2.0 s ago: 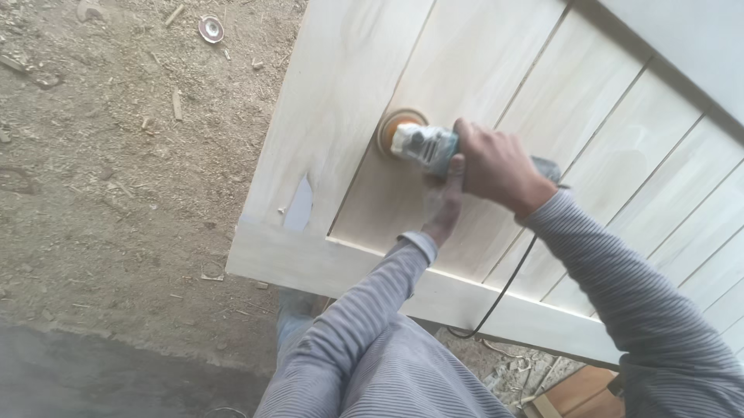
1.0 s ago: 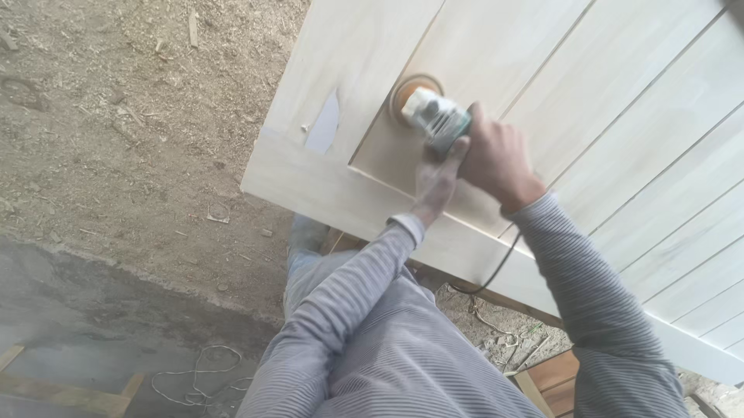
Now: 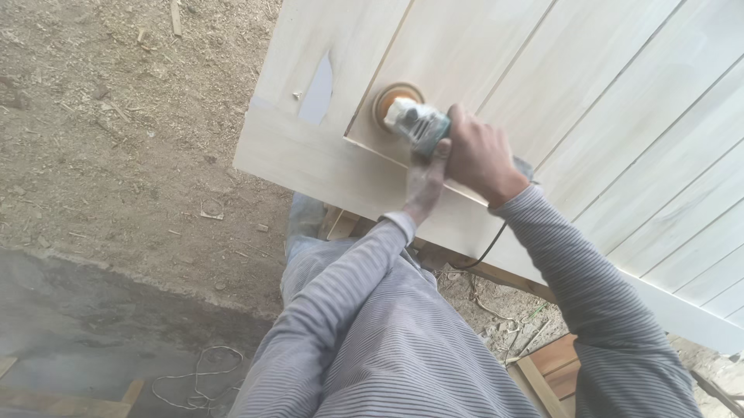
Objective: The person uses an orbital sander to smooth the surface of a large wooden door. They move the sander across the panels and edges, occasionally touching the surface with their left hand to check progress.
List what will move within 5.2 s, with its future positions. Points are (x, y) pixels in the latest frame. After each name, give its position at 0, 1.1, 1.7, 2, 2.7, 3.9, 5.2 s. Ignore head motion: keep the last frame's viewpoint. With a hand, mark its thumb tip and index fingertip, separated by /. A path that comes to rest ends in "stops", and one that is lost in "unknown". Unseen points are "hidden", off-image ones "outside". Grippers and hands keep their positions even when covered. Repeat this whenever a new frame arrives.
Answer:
teal corded sander with orange disc: (435, 131) (532, 73) (497, 133) outside (474, 105) (519, 83) outside
left hand: (444, 144)/(435, 125) (544, 90)/(532, 73) (506, 148)/(486, 135) outside (483, 117)/(481, 115) (535, 98)/(520, 86) outside/(584, 5)
right hand: (445, 145)/(455, 125) (517, 108)/(552, 70) (505, 153)/(522, 131) (597, 26)/outside (486, 119)/(502, 96) (522, 110)/(547, 69) (581, 12)/outside

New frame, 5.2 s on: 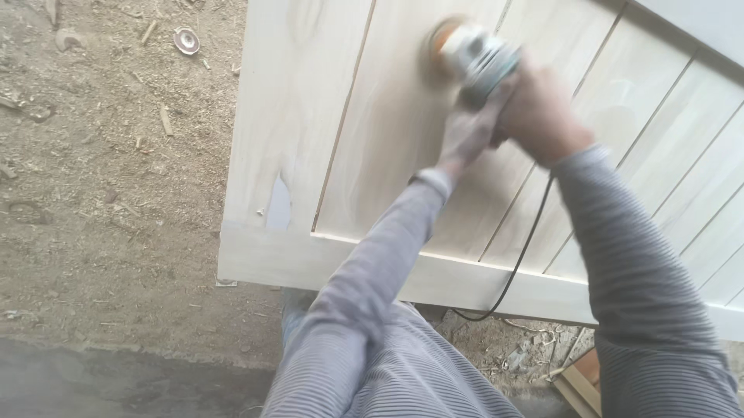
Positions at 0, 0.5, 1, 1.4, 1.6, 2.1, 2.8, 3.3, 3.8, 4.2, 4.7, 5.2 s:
teal corded sander with orange disc: (491, 72) (436, 92) outside (411, 169) (386, 228) (470, 25) (424, 239) (462, 175) (374, 241) (417, 255) (375, 246) (462, 204)
left hand: (505, 88)/(496, 92) (449, 102)/(450, 94) outside (423, 185)/(427, 175) (396, 235)/(398, 219) (489, 38)/(481, 39) (435, 248)/(434, 229) (474, 188)/(464, 177) (385, 257)/(374, 232) (428, 272)/(413, 246) (385, 263)/(379, 240) (472, 217)/(451, 191)
right hand: (487, 112)/(507, 69) (449, 114)/(457, 80) (482, 13)/outside (429, 193)/(437, 151) (399, 229)/(404, 210) (475, 80)/(482, 12) (433, 245)/(439, 228) (447, 196)/(470, 174) (370, 267)/(382, 234) (412, 274)/(425, 249) (381, 265)/(389, 238) (454, 222)/(467, 194)

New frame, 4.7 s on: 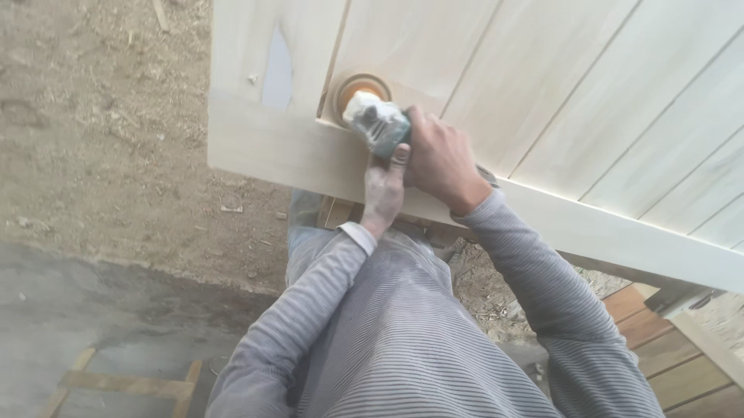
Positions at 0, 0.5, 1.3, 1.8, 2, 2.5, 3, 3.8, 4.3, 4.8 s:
teal corded sander with orange disc: (393, 134) (508, 82) outside outside (440, 50) (326, 134) outside (293, 125) outside outside
left hand: (404, 152)/(397, 134) (522, 95)/(494, 71) (550, 15)/(535, 18) (441, 159)/(435, 118) (413, 176)/(410, 155) (323, 151)/(326, 133) outside (297, 136)/(302, 119) outside outside
right hand: (398, 156)/(411, 122) (495, 105)/(520, 64) outside outside (435, 80)/(468, 33) (328, 146)/(340, 126) outside (301, 129)/(309, 105) outside outside

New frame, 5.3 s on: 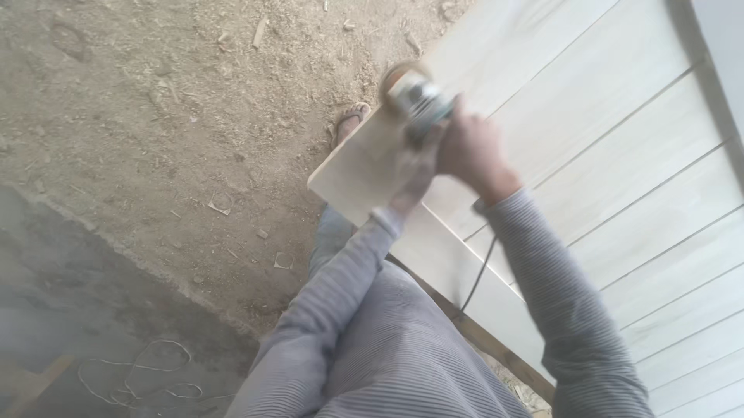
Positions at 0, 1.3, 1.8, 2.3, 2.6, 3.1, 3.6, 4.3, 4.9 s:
teal corded sander with orange disc: (430, 116) (499, 126) outside outside outside (672, 8) (632, 33) (668, 2) (589, 58)
left hand: (438, 131)/(434, 119) (507, 143)/(495, 126) outside outside outside (691, 10)/(642, 38) (651, 39)/(614, 45) (677, 11)/(634, 42) (608, 63)/(579, 54)
right hand: (435, 132)/(453, 110) (496, 158)/(519, 127) outside outside outside (662, 11)/(688, 9) (625, 55)/(654, 38) (651, 16)/(651, 9) (584, 98)/(617, 54)

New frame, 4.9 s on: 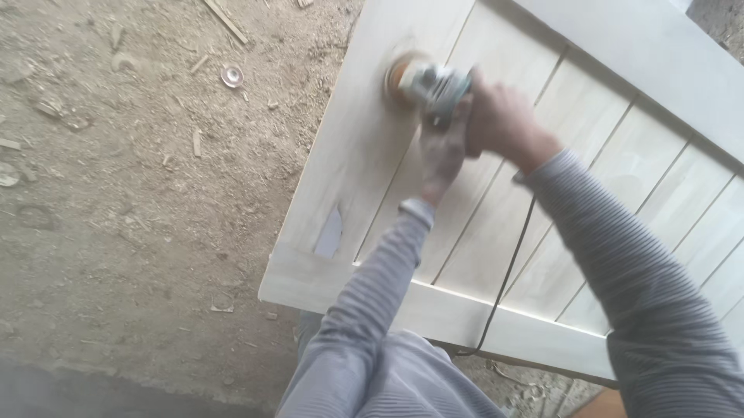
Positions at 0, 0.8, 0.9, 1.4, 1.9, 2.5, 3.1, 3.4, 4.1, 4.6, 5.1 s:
teal corded sander with orange disc: (451, 95) (365, 239) (346, 274) (420, 85) (442, 56) (342, 246) (369, 171) (322, 290) (311, 401) outside outside
left hand: (464, 100)/(445, 90) (371, 247)/(374, 232) (352, 279)/(354, 261) (430, 93)/(421, 83) (447, 50)/(435, 50) (352, 255)/(352, 235) (374, 183)/(365, 158) (323, 320)/(324, 298) outside/(267, 386) outside outside
right hand: (464, 131)/(475, 83) (374, 247)/(377, 209) (359, 281)/(361, 255) (434, 118)/(435, 78) (414, 84)/(425, 57) (345, 262)/(353, 236) (346, 199)/(357, 176) (313, 325)/(332, 296) (320, 395)/(332, 371) outside/(194, 397) (225, 380)/(225, 386)

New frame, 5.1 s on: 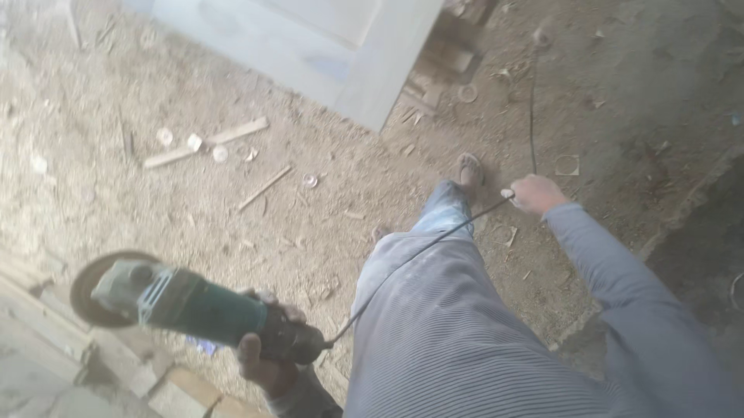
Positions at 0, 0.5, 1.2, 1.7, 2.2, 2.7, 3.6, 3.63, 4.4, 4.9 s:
teal corded sander with orange disc: (203, 310) (61, 248) (126, 4) (164, 50) (148, 13) (152, 21) outside outside (294, 96) (256, 47)
left hand: (248, 342)/(246, 300) (97, 285)/(126, 247) (121, 34)/(136, 34) (62, 64)/(122, 33) (88, 31)/(126, 21) (138, 17)/(157, 29) outside outside (280, 89)/(289, 104) (237, 36)/(252, 57)
right hand: (505, 193)/(518, 198) (412, 303)/(423, 310) (277, 136)/(295, 129) (161, 35)/(188, 42) (136, 1)/(167, 5) (142, 20)/(173, 26) outside outside (279, 92)/(305, 107) (244, 46)/(260, 61)

